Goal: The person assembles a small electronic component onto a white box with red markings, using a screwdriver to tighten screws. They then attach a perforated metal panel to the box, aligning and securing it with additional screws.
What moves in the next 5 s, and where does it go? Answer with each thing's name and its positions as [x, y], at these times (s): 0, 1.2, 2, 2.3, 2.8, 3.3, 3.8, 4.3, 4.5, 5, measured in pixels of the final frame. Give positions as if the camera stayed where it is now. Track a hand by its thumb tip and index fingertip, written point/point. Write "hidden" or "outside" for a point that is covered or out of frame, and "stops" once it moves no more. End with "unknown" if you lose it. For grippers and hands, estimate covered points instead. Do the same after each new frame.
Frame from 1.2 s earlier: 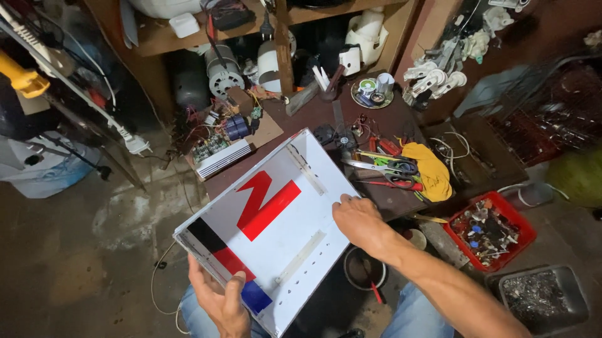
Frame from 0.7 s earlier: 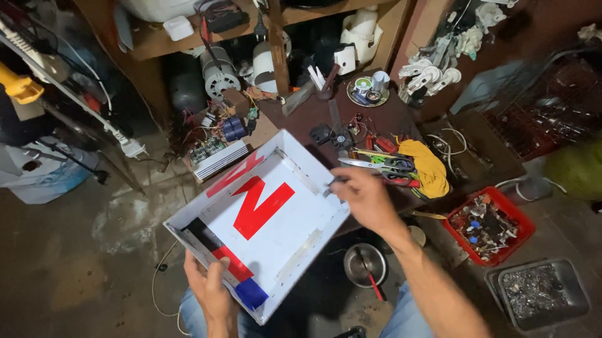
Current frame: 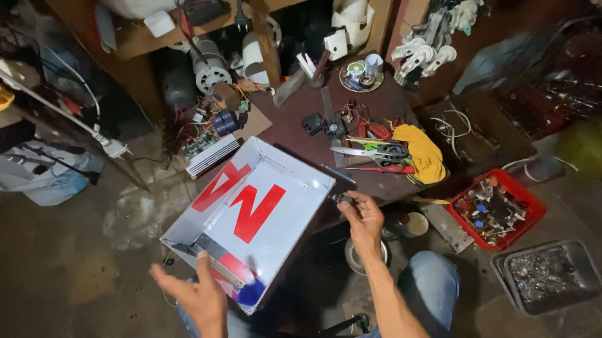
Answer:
white box with red markings and a brown perforated side: [246, 221] [277, 270] [256, 240] [252, 231] [262, 226] [262, 220] [261, 219] [268, 222] [272, 222] [266, 220]
small black electronic component: [340, 198] [328, 173] [283, 147] [277, 144] [285, 144] [286, 143] [285, 143] [274, 139] stops
left hand: [200, 255]/[155, 269] [299, 230]/[298, 234] [273, 192]/[277, 189] [266, 178]/[270, 181] [276, 141]/[275, 159] [278, 141]/[276, 159] [275, 141]/[272, 160] [266, 129]/[276, 147] [273, 153]/[277, 158] [270, 150]/[270, 157]
right hand: [343, 204]/[348, 194] [326, 181]/[323, 162] [299, 154]/[289, 115] [293, 151]/[288, 144] [295, 147]/[287, 144] [298, 147]/[288, 143] [294, 148]/[287, 143] [277, 143]/[275, 134] [278, 142]/[278, 134] [280, 139]/[281, 131]

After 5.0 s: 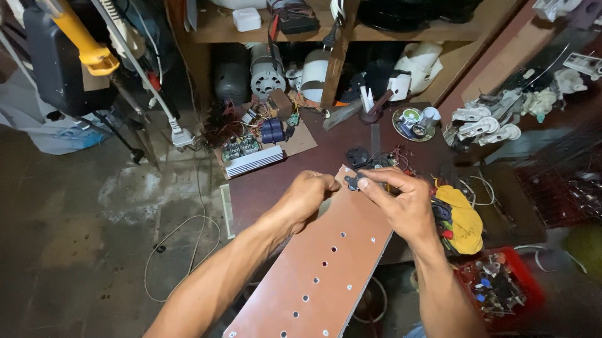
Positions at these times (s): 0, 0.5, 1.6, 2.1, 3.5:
left hand: [337, 188]/[336, 195] [336, 187]/[337, 195] [331, 187]/[337, 190] [331, 187]/[336, 192] [351, 183]/[339, 197]

